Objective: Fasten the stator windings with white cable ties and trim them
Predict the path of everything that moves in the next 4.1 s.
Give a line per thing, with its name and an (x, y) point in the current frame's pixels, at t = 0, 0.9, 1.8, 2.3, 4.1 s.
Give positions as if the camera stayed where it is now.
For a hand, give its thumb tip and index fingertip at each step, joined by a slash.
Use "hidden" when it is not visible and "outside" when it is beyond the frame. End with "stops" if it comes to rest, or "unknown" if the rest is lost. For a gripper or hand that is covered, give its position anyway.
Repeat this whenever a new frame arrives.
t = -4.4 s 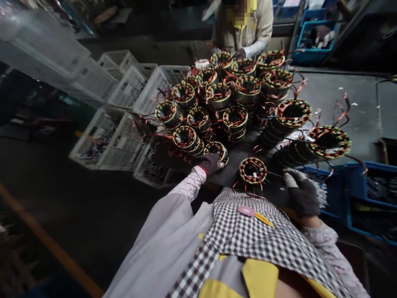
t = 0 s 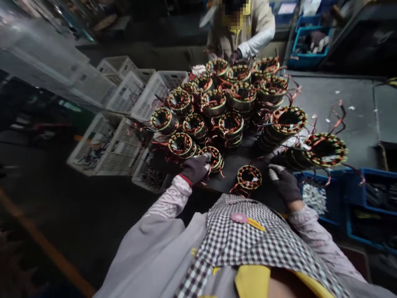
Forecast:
left hand: (210, 166)/(212, 157) (251, 187)/(250, 181) (246, 185)/(243, 184) (256, 174)/(250, 180) (255, 189)/(254, 182)

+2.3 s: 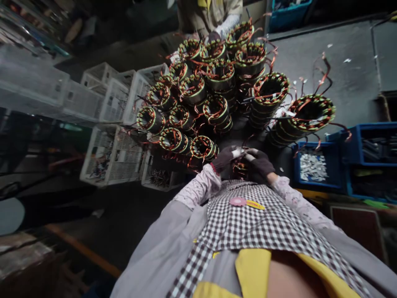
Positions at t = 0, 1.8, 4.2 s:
copper-wound stator ring: (241, 163) (245, 158) (195, 145)
copper-wound stator ring: (312, 112) (312, 112) (245, 160)
left hand: (247, 155)/(243, 162) (253, 170)/(251, 164) (246, 171)/(245, 165)

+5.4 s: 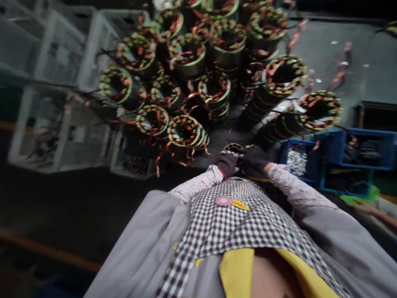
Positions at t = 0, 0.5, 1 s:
right hand: (238, 162)/(239, 157) (241, 148)/(245, 147) (247, 153)/(245, 153)

